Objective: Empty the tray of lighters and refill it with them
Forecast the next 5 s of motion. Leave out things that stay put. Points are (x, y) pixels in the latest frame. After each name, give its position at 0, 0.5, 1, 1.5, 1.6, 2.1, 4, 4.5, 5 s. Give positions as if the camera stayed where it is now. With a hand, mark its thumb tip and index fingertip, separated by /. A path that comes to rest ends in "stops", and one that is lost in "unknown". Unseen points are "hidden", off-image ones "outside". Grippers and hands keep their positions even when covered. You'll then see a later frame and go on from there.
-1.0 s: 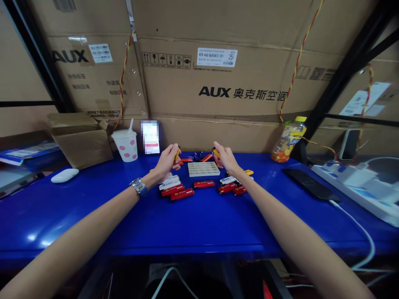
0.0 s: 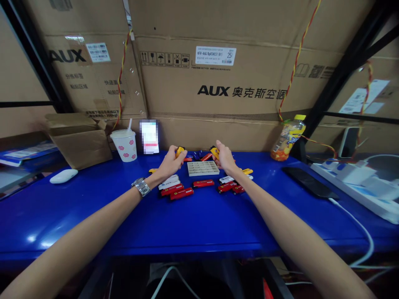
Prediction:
yellow lighter: (180, 151) (189, 157) (190, 161) stops
yellow lighter: (214, 152) (210, 156) (205, 161) (192, 162) stops
yellow lighter: (153, 170) (153, 170) (153, 170) hidden hidden hidden hidden (179, 160) (179, 160)
yellow lighter: hidden (236, 170) (236, 170) (236, 170) (236, 170) hidden (212, 156) stops
left hand: (187, 152)/(182, 153) (190, 156)/(191, 159) (190, 157)/(188, 163) (182, 159)/(186, 160) (172, 160)/(174, 163) unknown
right hand: (217, 139)/(213, 157) (208, 146)/(211, 161) (201, 152)/(205, 158) (194, 160)/(194, 163) (195, 161)/(193, 161) (206, 159)/(199, 153) (210, 141)/(214, 158) (214, 143)/(211, 158) (213, 145)/(212, 159)

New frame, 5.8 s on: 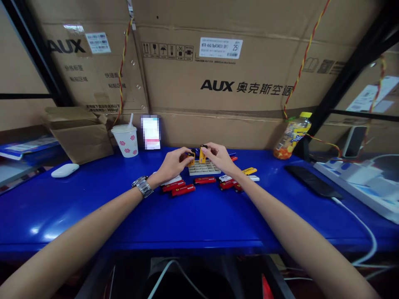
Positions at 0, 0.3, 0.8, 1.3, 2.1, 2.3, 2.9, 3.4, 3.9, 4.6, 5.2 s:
yellow lighter: (202, 155) (195, 162) (193, 161) (193, 162) (194, 161) (194, 161) (194, 161) (194, 161) (194, 161) hidden hidden
yellow lighter: (249, 171) (249, 171) (249, 171) (249, 171) (236, 164) (228, 154) (226, 145) (220, 148) (198, 157) (197, 161) (194, 161)
left hand: (193, 157)/(193, 155) (190, 157)/(192, 152) (189, 156)/(192, 151) (189, 157)/(191, 151) (192, 164)/(197, 155) (191, 164)/(196, 152) (192, 166)/(197, 150) (191, 166)/(197, 150) (182, 156)/(186, 153) (167, 173)/(164, 172) (166, 172)/(163, 170)
right hand: (201, 149)/(200, 151) (196, 155)/(196, 154) (196, 157)/(196, 155) (196, 156)/(195, 154) (240, 168)/(236, 164) (226, 158)/(228, 153) (225, 132)/(227, 147) (221, 135)/(218, 150) (199, 154)/(202, 158) (195, 160)/(196, 160) (232, 176)/(224, 174)

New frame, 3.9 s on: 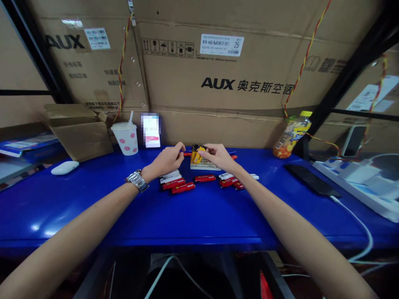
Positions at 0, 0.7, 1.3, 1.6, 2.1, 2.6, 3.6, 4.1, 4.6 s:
white lighter: (171, 174) (171, 174) (165, 168) (172, 153) (178, 149) (179, 150) (180, 151) stops
white lighter: (226, 175) (226, 175) (226, 175) (224, 174) (214, 148) (218, 149) (213, 145) (205, 148) (201, 151)
left hand: (182, 154)/(185, 151) (166, 171)/(163, 169) (165, 170)/(163, 168) (177, 155)/(172, 156) (184, 150)/(178, 152) (187, 142)/(186, 158) (187, 155)/(177, 159) (187, 156)/(180, 161) (189, 157)/(184, 159)
right hand: (198, 152)/(202, 157) (195, 158)/(195, 158) (231, 174)/(224, 172) (229, 177)/(224, 173) (214, 149)/(212, 148) (212, 136)/(220, 149) (215, 134)/(206, 145) (202, 145)/(207, 147) (200, 152)/(200, 154)

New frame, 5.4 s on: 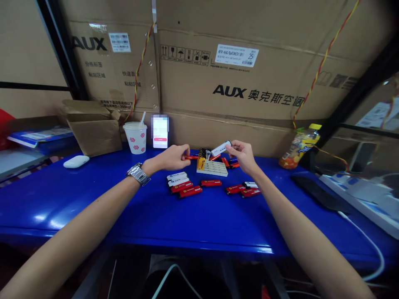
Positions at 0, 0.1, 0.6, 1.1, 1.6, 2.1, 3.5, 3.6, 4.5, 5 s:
white lighter: (221, 149) (220, 154) (209, 157) (209, 156) (209, 156) (209, 156) hidden hidden hidden hidden
white lighter: (177, 176) (177, 176) (181, 171) (186, 160) (188, 151) (190, 149) (191, 153) (191, 154) (203, 156) (210, 161)
white lighter: (251, 184) (251, 184) (251, 184) (257, 185) (235, 157) (231, 151) (216, 157) (214, 158) hidden hidden
left hand: (187, 163)/(188, 158) (181, 167)/(178, 164) (181, 174)/(176, 172) (188, 164)/(185, 164) (193, 157)/(190, 155) (198, 148)/(189, 156) (192, 158)/(189, 160) (193, 158)/(189, 160) (196, 166)/(197, 161) (180, 182)/(176, 179)
right hand: (223, 147)/(226, 151) (222, 150)/(225, 154) (211, 157)/(210, 147) (253, 181)/(248, 176) (229, 159)/(228, 154) (219, 149)/(224, 151) (210, 154)/(209, 152) (209, 155)/(208, 153) (210, 151)/(210, 153) (211, 157)/(213, 157)

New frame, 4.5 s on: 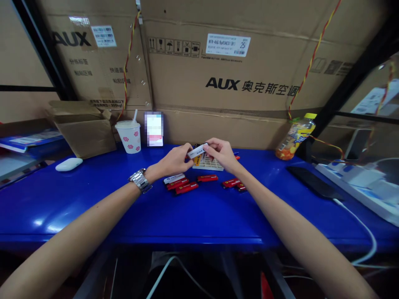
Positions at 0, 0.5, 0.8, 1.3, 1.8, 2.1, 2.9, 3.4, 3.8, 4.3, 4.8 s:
white lighter: (198, 151) (205, 157) (204, 156) (204, 156) (204, 156) (204, 156) hidden hidden hidden hidden hidden
white lighter: (175, 178) (175, 178) (178, 168) (183, 152) (182, 148) (185, 147) (187, 150) (209, 151) (206, 158) stops
red lighter: (178, 184) (178, 184) (178, 184) (178, 184) (178, 184) (178, 184) (178, 184) (178, 184) (178, 184) (179, 182) (180, 168)
left hand: (190, 162)/(192, 157) (176, 179)/(172, 176) (177, 170)/(176, 168) (186, 157)/(182, 156) (190, 150)/(184, 146) (192, 148)/(188, 148) (193, 155)/(186, 157) (192, 158)/(190, 152) (183, 165)/(178, 167) (176, 185)/(175, 181) (179, 173)/(172, 169)
right hand: (204, 147)/(204, 149) (206, 153)/(208, 152) (207, 151)/(209, 144) (209, 152)/(209, 144) (210, 153)/(209, 146) (210, 154)/(208, 147) (202, 150)/(202, 149) (213, 145)/(214, 148) (206, 156)/(207, 152) (207, 156)/(211, 155) (208, 182)/(202, 178)

